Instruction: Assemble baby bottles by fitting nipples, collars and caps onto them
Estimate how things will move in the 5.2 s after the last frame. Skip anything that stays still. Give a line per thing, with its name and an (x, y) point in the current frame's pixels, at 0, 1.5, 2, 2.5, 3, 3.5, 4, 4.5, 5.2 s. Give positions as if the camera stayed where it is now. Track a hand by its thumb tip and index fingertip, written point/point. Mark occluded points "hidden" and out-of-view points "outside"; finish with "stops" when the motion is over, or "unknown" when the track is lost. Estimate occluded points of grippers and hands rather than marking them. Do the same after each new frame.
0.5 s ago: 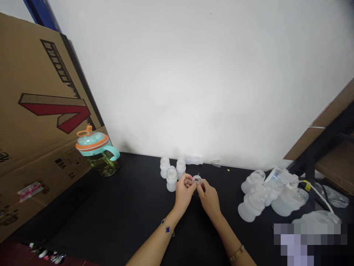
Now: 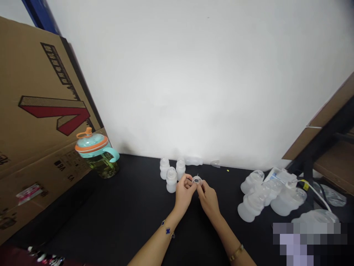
right hand: (198, 183)/(197, 189) (197, 183)/(196, 175) stops

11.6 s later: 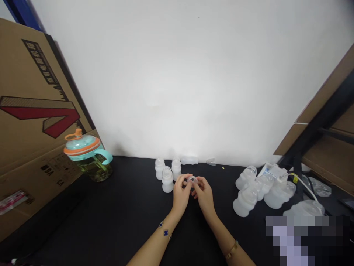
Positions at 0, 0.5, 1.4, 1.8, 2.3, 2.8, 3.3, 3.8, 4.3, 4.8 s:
clear nipple with collar ring: (191, 180) (192, 180) (195, 185) (195, 185) (204, 197) (202, 190) (198, 186) (206, 177) (208, 177) (211, 178)
frosted baby bottle body: (190, 160) (190, 160) (190, 160) (189, 161) (195, 179) (191, 176) (187, 175) (189, 176) (195, 178) (199, 182)
left hand: (191, 179)/(192, 176) (190, 180)/(193, 177) (192, 183)/(195, 180) (192, 180)/(196, 178) (204, 190)/(206, 188) (201, 184)/(203, 180) (196, 181)/(198, 176) (197, 182)/(199, 176) (200, 188)/(204, 187) (194, 195)/(199, 193)
right hand: (193, 179)/(194, 180) (192, 181)/(194, 179) (197, 161)/(196, 159) (197, 160)/(196, 159) (199, 174)/(194, 174) (209, 172)/(207, 173) (200, 177)/(197, 182) (208, 172)/(206, 174) (210, 170)/(209, 175) (212, 169)/(213, 176)

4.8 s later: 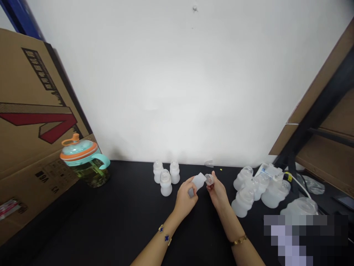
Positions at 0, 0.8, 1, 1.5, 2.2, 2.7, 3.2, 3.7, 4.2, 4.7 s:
clear nipple with collar ring: (209, 180) (207, 176) (206, 177) (206, 178) (207, 179) (206, 176) (203, 175) stops
frosted baby bottle body: (197, 184) (198, 185) (198, 186) (199, 188) (201, 189) (200, 191) (196, 189) stops
left hand: (193, 197)/(197, 195) (194, 198)/(198, 197) (195, 198)/(198, 197) (200, 199)/(197, 199) (203, 199)/(195, 198) (203, 193)/(194, 193) (199, 186)/(197, 178) (201, 187)/(197, 175) (201, 188)/(198, 176) (202, 190)/(199, 178)
right hand: (210, 171)/(211, 178) (210, 171)/(210, 176) (210, 171)/(209, 176) (209, 171)/(208, 175) (209, 171)/(207, 172) (209, 171)/(205, 169) (207, 172)/(204, 170) stops

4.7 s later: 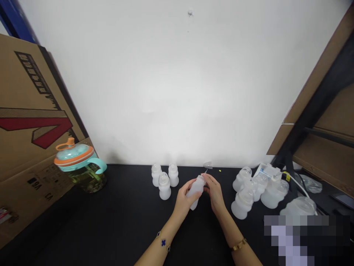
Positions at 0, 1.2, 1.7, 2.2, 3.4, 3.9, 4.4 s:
clear nipple with collar ring: (202, 179) (204, 178) (204, 180) (205, 181) (208, 184) (207, 182) (203, 179)
left hand: (202, 193)/(198, 180) (202, 193)/(198, 181) (204, 197)/(199, 182) (204, 196)/(199, 182) (206, 200)/(202, 183) (205, 197)/(201, 183) (196, 184)/(201, 186)
right hand: (204, 175)/(201, 174) (208, 174)/(209, 167) (206, 174)/(207, 167) (209, 173)/(205, 172) (209, 173)/(213, 183) (211, 171)/(207, 176) (209, 171)/(201, 174)

